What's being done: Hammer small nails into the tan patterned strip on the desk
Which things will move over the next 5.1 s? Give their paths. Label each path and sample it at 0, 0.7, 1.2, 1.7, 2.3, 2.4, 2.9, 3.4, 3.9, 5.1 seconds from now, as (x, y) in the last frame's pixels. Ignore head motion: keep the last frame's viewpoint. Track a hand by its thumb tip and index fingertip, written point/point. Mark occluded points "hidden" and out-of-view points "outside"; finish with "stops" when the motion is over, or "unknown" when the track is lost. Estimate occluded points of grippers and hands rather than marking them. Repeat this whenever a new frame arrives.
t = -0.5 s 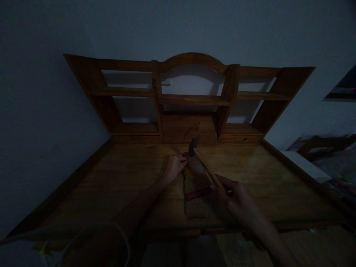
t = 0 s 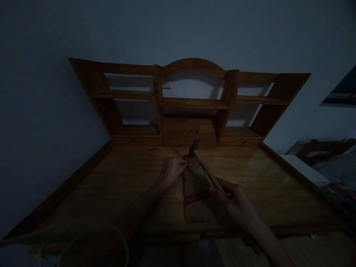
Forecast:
wooden-handled hammer: (211, 177) (232, 185) (230, 185) (224, 184) (218, 182) (218, 181) (226, 183) (229, 184) (220, 184) (212, 178)
right hand: (213, 188)/(207, 177) (230, 187)/(225, 183) (229, 186)/(223, 184) (221, 187)/(215, 180) (216, 186)/(209, 178) (217, 186)/(210, 178) (222, 185)/(216, 180) (225, 186)/(219, 183) (219, 190)/(210, 182) (213, 186)/(205, 179)

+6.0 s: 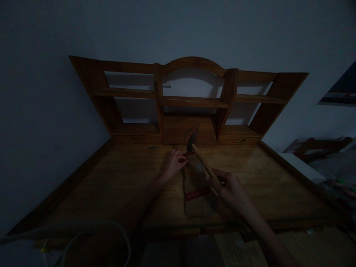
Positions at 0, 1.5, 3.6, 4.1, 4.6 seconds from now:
wooden-handled hammer: (209, 171) (232, 181) hidden (240, 185) (238, 185)
tan patterned strip with red bands: (196, 186) (196, 186) (215, 200) (209, 196) (207, 194)
left hand: (188, 160)/(187, 161) (182, 157)/(181, 158) (206, 176)/(206, 169) (206, 173)/(205, 164) (204, 171)/(204, 164)
right hand: (209, 177)/(202, 171) (232, 185)/(227, 182) unknown

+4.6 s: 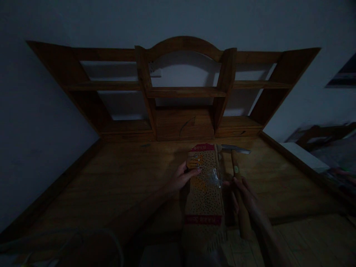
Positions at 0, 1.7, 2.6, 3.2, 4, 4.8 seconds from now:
wooden-handled hammer: (239, 183) hidden (237, 184) (235, 181) (235, 182) (232, 178)
tan patterned strip with red bands: (204, 196) (196, 182) stops
small metal nail: hidden (148, 146) (164, 142) (183, 156) (186, 158) (185, 159)
left hand: (200, 170)/(200, 162) (148, 145)/(150, 144) (163, 143)/(164, 144) (184, 155)/(182, 155) (186, 157)/(186, 157) (186, 158)/(186, 159)

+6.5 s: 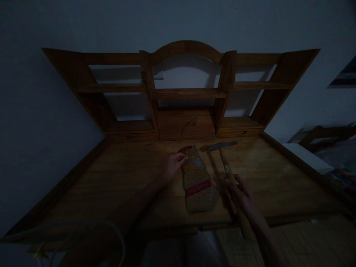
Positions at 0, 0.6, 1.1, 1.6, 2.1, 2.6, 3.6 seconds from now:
wooden-handled hammer: (230, 178) (228, 176) (214, 175) (209, 175) (210, 175) (208, 175) (213, 173)
right hand: (229, 181)/(227, 180) (225, 182)/(223, 180) (212, 181)/(209, 177) (209, 184)/(206, 180) (209, 184)/(206, 181) (208, 184)/(205, 180) (213, 181)/(210, 176)

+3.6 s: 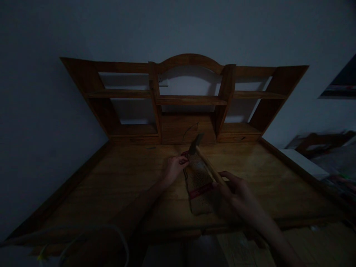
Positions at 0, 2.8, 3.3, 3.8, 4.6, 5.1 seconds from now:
wooden-handled hammer: (216, 176) (236, 190) (237, 188) stops
small metal nail: hidden (151, 146) (189, 159) (191, 163) (192, 164) (193, 165)
left hand: (189, 162)/(189, 162) (153, 146)/(153, 147) (190, 159)/(187, 158) (193, 162)/(190, 162) (193, 164)/(191, 164) (193, 165)/(192, 166)
right hand: (216, 183)/(213, 179) (231, 188)/(227, 186) stops

